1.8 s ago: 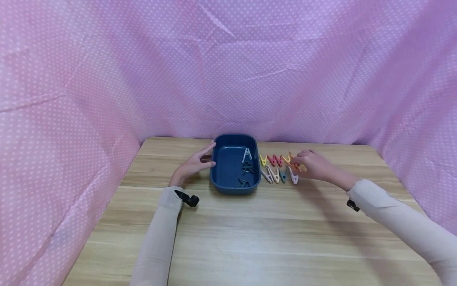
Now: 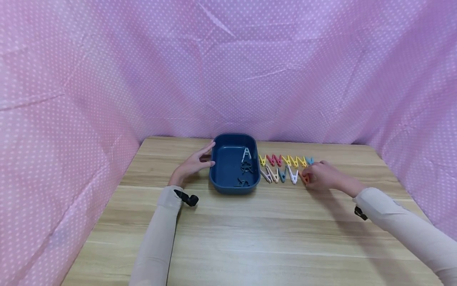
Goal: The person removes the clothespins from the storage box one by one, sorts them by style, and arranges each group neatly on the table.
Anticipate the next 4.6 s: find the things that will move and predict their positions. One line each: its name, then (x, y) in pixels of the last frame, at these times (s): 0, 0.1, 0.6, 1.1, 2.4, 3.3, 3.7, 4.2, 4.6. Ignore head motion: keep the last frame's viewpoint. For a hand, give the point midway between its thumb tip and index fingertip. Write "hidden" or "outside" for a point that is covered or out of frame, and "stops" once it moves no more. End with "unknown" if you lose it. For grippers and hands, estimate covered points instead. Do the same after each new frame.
pale blue clothespin: (246, 154) (246, 154) (246, 154) (246, 154) (246, 154) (244, 157) (239, 159) (238, 160) (243, 162)
right hand: (307, 185) (307, 185) (306, 185) (306, 184) (255, 156) (241, 158) (237, 159) (238, 161) (244, 160)

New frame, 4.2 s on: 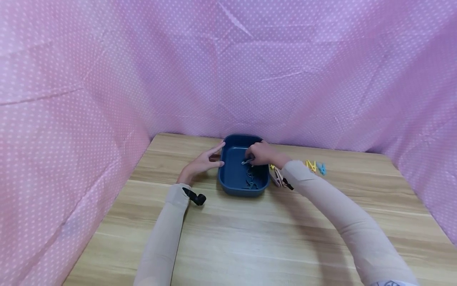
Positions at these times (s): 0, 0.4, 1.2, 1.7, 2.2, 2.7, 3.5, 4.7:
pale blue clothespin: (248, 160) (253, 163) (248, 161) (246, 162) (245, 161) (246, 161) (246, 156) (256, 155)
right hand: (247, 162) (254, 161) (249, 164) (248, 164) (247, 164) (248, 164) (247, 159) (257, 158)

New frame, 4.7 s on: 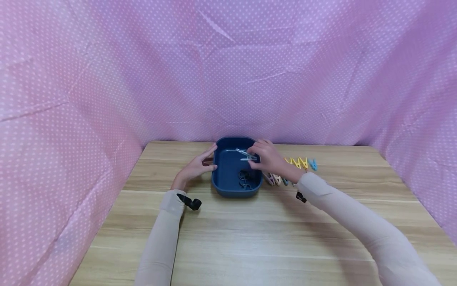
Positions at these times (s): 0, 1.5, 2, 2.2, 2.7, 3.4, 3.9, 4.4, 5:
pale blue clothespin: (246, 155) (295, 167) (301, 169) (304, 169) (313, 170) (318, 175) (318, 177) (316, 177) (314, 177)
right hand: (247, 158) (296, 170) (302, 172) (304, 172) (313, 175) (322, 179) (321, 181) (317, 177) (312, 175)

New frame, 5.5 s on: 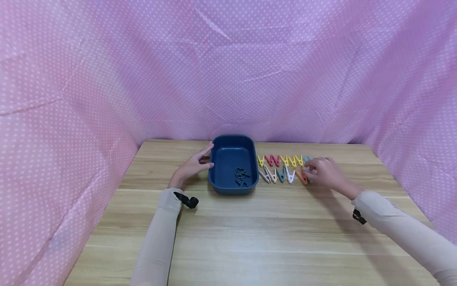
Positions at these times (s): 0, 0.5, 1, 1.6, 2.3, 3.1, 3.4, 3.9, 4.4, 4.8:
right hand: (304, 170) (284, 167) (256, 165) (239, 172) (238, 173) (238, 173) (237, 173) (235, 171) (236, 167) (237, 166)

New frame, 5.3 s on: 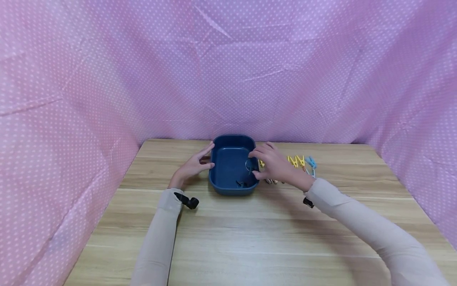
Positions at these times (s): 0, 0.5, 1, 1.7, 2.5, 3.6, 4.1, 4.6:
dark green round clip: (251, 165) (266, 166) (273, 175) (270, 187) (268, 190) stops
right hand: (250, 165) (266, 167) (273, 176) (271, 189) (268, 191) (263, 182) (252, 176) (240, 180)

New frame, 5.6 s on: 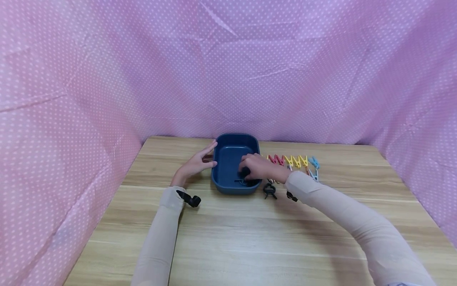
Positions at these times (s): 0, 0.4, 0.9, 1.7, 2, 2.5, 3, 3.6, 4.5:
dark green round clip: (243, 179) (243, 177) (242, 175) (240, 174) (240, 174) (240, 173) (237, 172) (244, 170) (263, 165)
right hand: (240, 177) (238, 174) (235, 179) (234, 179) (233, 179) (233, 178) (232, 176) (242, 170) (266, 164)

